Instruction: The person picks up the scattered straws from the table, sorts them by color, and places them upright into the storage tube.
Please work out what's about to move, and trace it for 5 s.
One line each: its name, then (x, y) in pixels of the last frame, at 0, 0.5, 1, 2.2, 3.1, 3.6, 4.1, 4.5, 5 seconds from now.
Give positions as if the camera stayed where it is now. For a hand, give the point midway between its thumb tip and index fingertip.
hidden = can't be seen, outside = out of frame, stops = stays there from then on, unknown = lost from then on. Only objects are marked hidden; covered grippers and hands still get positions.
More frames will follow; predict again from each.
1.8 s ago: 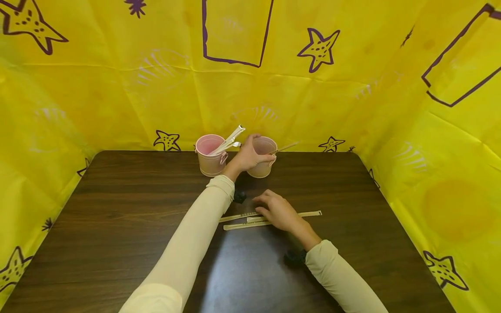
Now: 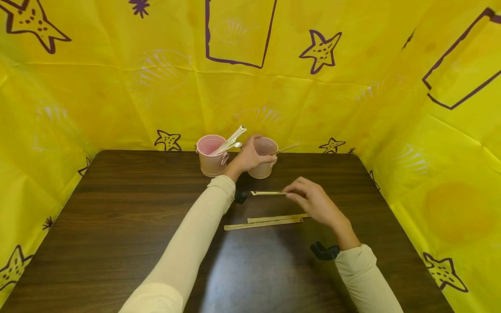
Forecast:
brown paper-wrapped straw: (283, 193) (308, 157) (293, 143) (278, 152) stops
brown paper-wrapped straw: (285, 217) (285, 217) (285, 217) (285, 217) (285, 217) (285, 218) (285, 216) (288, 205) (298, 181)
right hand: (283, 196) (297, 160) (285, 142) (277, 148) (268, 217) (267, 222) (266, 220) (274, 208) (295, 181)

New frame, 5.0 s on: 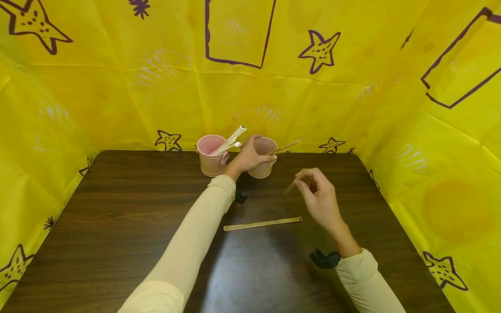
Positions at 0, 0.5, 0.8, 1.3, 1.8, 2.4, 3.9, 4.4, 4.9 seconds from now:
brown paper-wrapped straw: (297, 180) (310, 158) (291, 156) (284, 151) stops
brown paper-wrapped straw: (263, 223) (263, 223) (263, 223) (263, 223) (263, 223) (263, 223) (267, 228) (281, 202) (306, 161)
right hand: (294, 181) (310, 158) (295, 157) (286, 149) (279, 143) (275, 159) (266, 231) (274, 205) (298, 164)

